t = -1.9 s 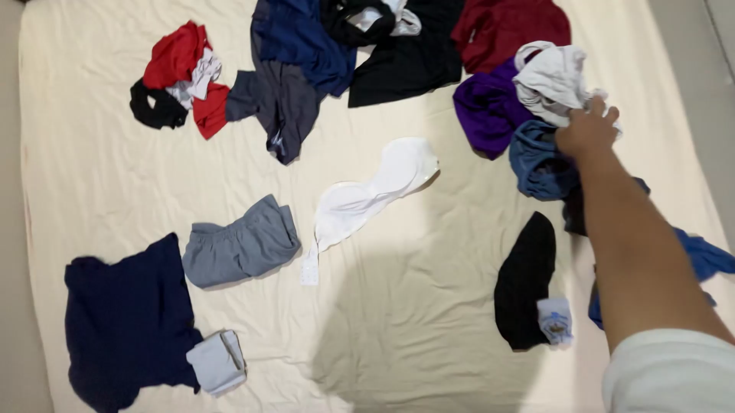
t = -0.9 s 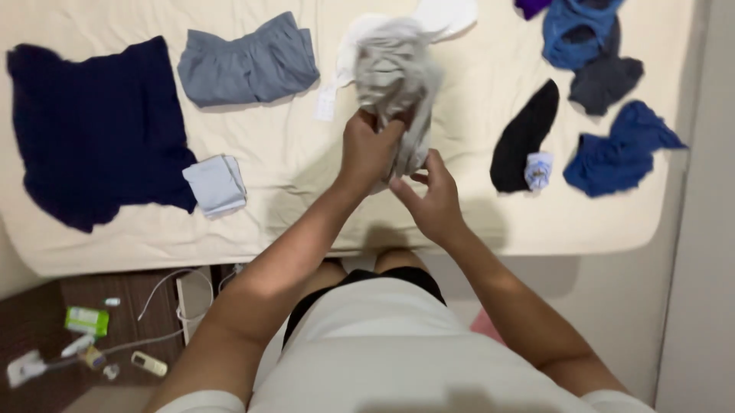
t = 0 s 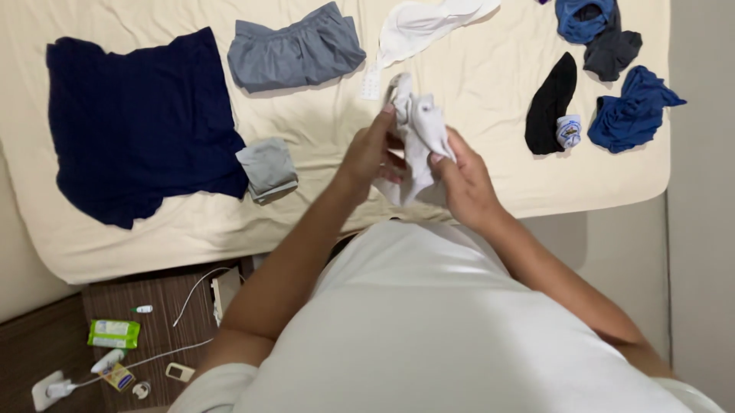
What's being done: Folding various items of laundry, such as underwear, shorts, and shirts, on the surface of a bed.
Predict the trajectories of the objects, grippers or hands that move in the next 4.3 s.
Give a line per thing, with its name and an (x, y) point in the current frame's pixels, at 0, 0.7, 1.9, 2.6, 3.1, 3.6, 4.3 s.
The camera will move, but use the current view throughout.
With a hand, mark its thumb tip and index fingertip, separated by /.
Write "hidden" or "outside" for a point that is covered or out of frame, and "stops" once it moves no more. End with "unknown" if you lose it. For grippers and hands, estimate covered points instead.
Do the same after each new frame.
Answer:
off-white crop bra top: (416, 138) (443, 143) (466, 97) (436, 93) (411, 80) (429, 18) (418, 103)
left hand: (390, 111)/(407, 139) (412, 105)/(413, 113) (437, 188)/(417, 151) (406, 50)/(421, 44) (313, 57)/(314, 49) (304, 7)/(291, 19) (413, 74)/(371, 93)
right hand: (437, 156)/(424, 129) (473, 171)/(469, 157) (460, 114)/(436, 115) (455, 145)/(464, 119) (501, 97)/(503, 81) unknown

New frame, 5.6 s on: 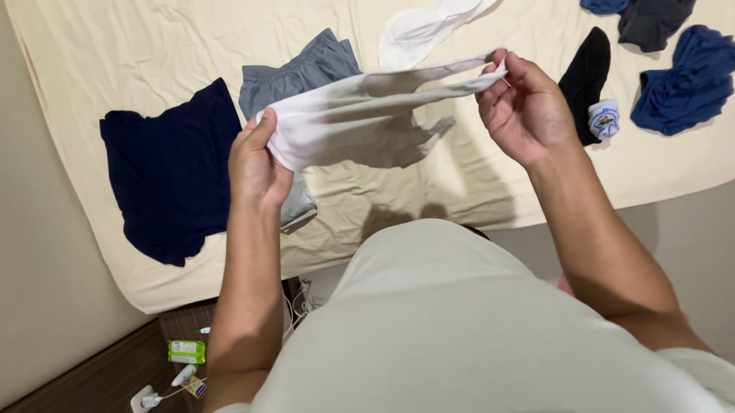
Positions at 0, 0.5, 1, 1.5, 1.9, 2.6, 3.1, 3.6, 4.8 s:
off-white crop bra top: (362, 120) (371, 119) (376, 122) (385, 117) (472, 80) (426, 78) (437, 63) (401, 45) (447, 155)
left hand: (271, 110)/(286, 105) (280, 126)/(298, 119) (273, 123)/(292, 119) (380, 106)/(387, 110) (372, 155)/(377, 144) (310, 66)/(299, 60) (239, 49)/(248, 53) (274, 66)/(258, 66) (427, 236)/(422, 225)
right hand: (515, 55)/(499, 56) (529, 42)/(508, 39) (535, 39)/(524, 48) (398, 130)/(405, 51) outside (584, 14)/(554, 20) (658, 33)/(655, 30) (544, 45)/(570, 32) (526, 143)/(522, 117)

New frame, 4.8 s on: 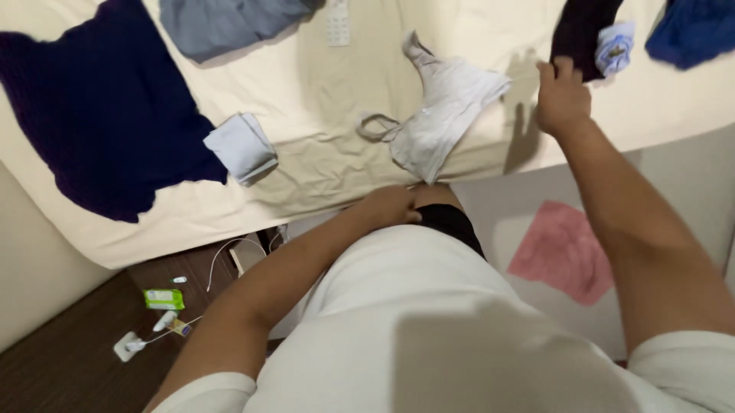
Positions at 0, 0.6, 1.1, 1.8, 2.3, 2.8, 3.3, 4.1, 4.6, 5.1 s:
off-white crop bra top: (442, 112) (434, 118) (436, 115) (441, 114) (443, 133) (440, 129) (487, 27) (430, 117) (436, 115) (452, 102)
left hand: (412, 214)/(407, 200) (406, 61)/(404, 74) (390, 53)/(390, 59) (365, 117)/(350, 131) (348, 106)/(353, 109) (426, 131)/(411, 126) (453, 48)/(451, 49) (393, 102)/(381, 110) (375, 72)/(376, 82) (412, 94)/(403, 92)
right hand: (540, 102)/(539, 68) (438, 123)/(452, 101) (437, 129)/(452, 105) (449, 133)/(465, 114) (428, 180)/(447, 174) (453, 144)/(455, 152) (489, 78)/(478, 82) (465, 125)/(467, 135) (451, 125)/(454, 132) (460, 126)/(460, 121)

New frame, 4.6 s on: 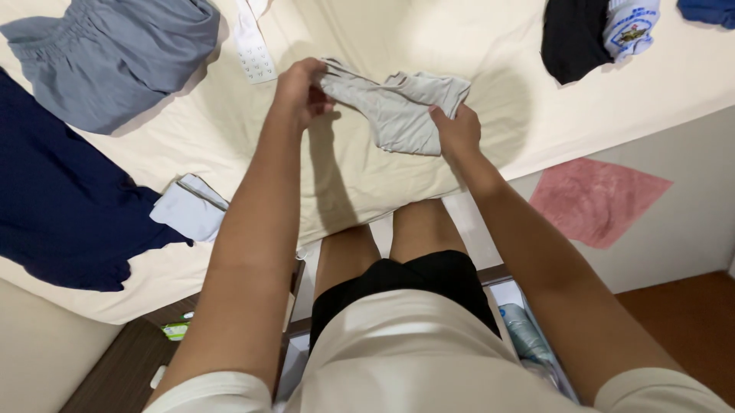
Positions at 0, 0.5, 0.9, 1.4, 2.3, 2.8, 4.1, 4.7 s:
off-white crop bra top: (408, 110) (424, 107) (403, 124) (400, 95) (410, 46) (405, 38) (253, 73) (231, 75)
left hand: (317, 62)/(322, 72) (371, 90)/(360, 85) (349, 105)/(362, 119) (371, 96)/(379, 128) (378, 80)/(365, 70) (395, 56)/(391, 60) (208, 86)/(194, 81) outside
right hand: (430, 108)/(436, 111) (440, 129)/(439, 118) (411, 174)/(396, 143) (397, 84)/(400, 55) (446, 58)/(457, 74) (419, 82)/(448, 23) (353, 20)/(362, 12) outside

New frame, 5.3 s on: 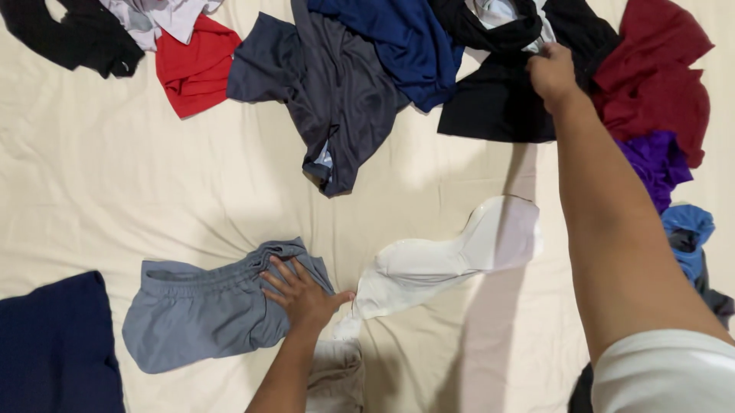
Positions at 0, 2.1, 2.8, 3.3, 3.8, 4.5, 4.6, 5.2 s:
pale mint sports bra: (523, 21) hidden outside outside outside outside outside outside
left hand: (353, 295)/(288, 258) (342, 311)/(282, 270) outside unknown

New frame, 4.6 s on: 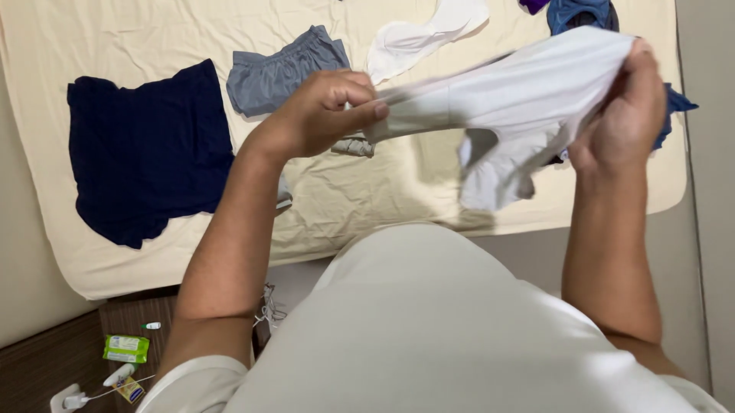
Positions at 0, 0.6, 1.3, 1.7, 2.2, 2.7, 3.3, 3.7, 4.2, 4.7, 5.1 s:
pale mint sports bra: (528, 103) (446, 153) (421, 168) (420, 171) (416, 171) (409, 170) (411, 170) (410, 169) (414, 174) (413, 173) (413, 167)
left hand: (388, 116)/(371, 131) (373, 124)/(366, 129) (409, 214)/(401, 207) (367, 208)/(355, 214) (404, 204)/(395, 200) (395, 200)/(393, 189) (416, 226)/(417, 193) (382, 213)/(369, 195) (358, 218)/(354, 228) (365, 219)/(362, 204) (366, 193)/(366, 190)
right hand: (642, 49)/(614, 63) (498, 125)/(488, 127) (434, 198)/(437, 206) (445, 201)/(453, 210) (428, 181)/(436, 185) (424, 172)/(430, 166) (427, 145)/(436, 135) (430, 166)/(441, 152) (433, 218)/(435, 211) (431, 217)/(434, 207) (433, 199)/(431, 194)

